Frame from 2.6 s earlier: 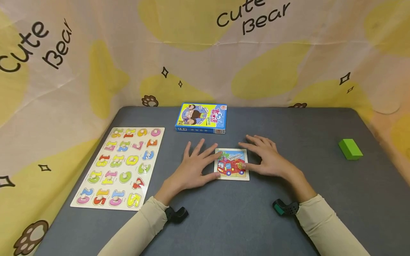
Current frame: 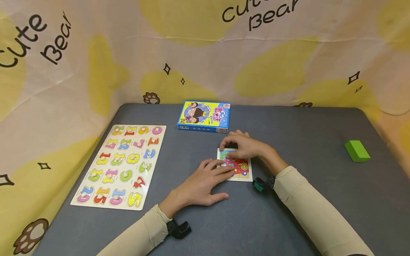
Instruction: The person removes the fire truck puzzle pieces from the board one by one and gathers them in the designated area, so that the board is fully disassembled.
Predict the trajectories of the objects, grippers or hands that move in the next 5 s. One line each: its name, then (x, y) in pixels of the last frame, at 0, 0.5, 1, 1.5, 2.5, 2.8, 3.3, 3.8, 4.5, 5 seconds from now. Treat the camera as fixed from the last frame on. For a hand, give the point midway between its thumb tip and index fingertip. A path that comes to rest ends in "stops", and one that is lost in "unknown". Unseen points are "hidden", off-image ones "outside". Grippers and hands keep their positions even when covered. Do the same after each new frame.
green and blue corner puzzle piece: (224, 155) (224, 155) (224, 155) (224, 155) (225, 154) (225, 154) (225, 154) (225, 154) (246, 132) (248, 123)
right hand: (221, 155) (221, 155) (224, 156) (226, 156) (221, 155) (222, 154) (222, 154) (221, 155) (244, 132) (246, 122)

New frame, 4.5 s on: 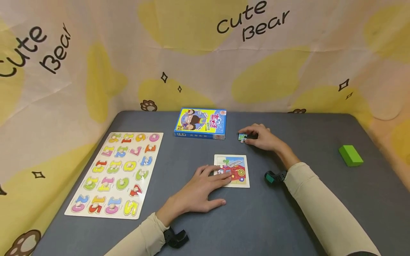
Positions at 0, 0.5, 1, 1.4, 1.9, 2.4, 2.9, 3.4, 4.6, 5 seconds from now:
green and blue corner puzzle piece: (242, 137) (244, 129) (243, 127) (241, 123) stops
right hand: (240, 137) (242, 128) (242, 127) (241, 123) (241, 120) (243, 132) (231, 159) (228, 161) stops

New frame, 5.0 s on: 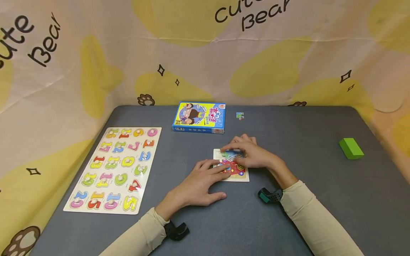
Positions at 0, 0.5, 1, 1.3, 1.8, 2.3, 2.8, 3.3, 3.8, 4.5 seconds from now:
blue and green puzzle piece with two tabs: (230, 155) (230, 155) (230, 155) (232, 153) (245, 140) (255, 130) (255, 120) (255, 119) (254, 116) (252, 115)
right hand: (226, 156) (226, 157) (226, 156) (228, 154) (242, 141) (253, 130) (253, 120) (256, 118) (255, 116) (255, 114)

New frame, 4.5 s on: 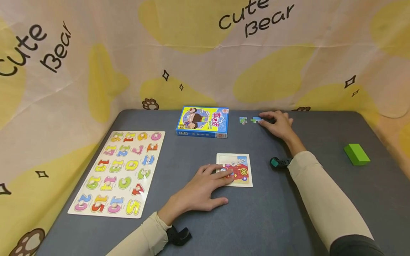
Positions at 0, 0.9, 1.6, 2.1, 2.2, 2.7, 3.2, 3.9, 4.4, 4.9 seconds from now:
blue corner puzzle piece with ladder: (243, 161) (243, 161) (243, 161) (243, 161) (243, 161) (244, 160) (243, 159) (243, 159) (244, 158) (250, 152)
right hand: (259, 118) (250, 140) (239, 164) (239, 164) (239, 164) (238, 165) (238, 161) (238, 161) (240, 160) (246, 153)

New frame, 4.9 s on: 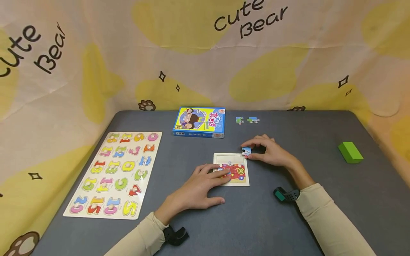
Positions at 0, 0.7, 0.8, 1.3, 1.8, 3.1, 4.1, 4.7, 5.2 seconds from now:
blue corner puzzle piece with ladder: (246, 151) (261, 139) (263, 137) (267, 130) (269, 124) (268, 121) stops
right hand: (243, 153) (258, 138) (260, 137) (264, 130) (266, 124) (266, 120) (269, 118) (270, 125) (269, 128)

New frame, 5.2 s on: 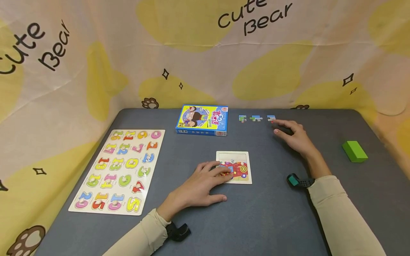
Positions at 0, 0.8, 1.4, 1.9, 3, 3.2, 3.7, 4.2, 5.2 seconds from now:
red truck cab puzzle piece: hidden (223, 167) (223, 167) (223, 167) (223, 167) (223, 167) (223, 167) (224, 166) (231, 162)
left hand: (228, 187) (219, 168) stops
right hand: (272, 126) (271, 128) (248, 146) (228, 165) (223, 167) (222, 167) (223, 166) (222, 167) (227, 162)

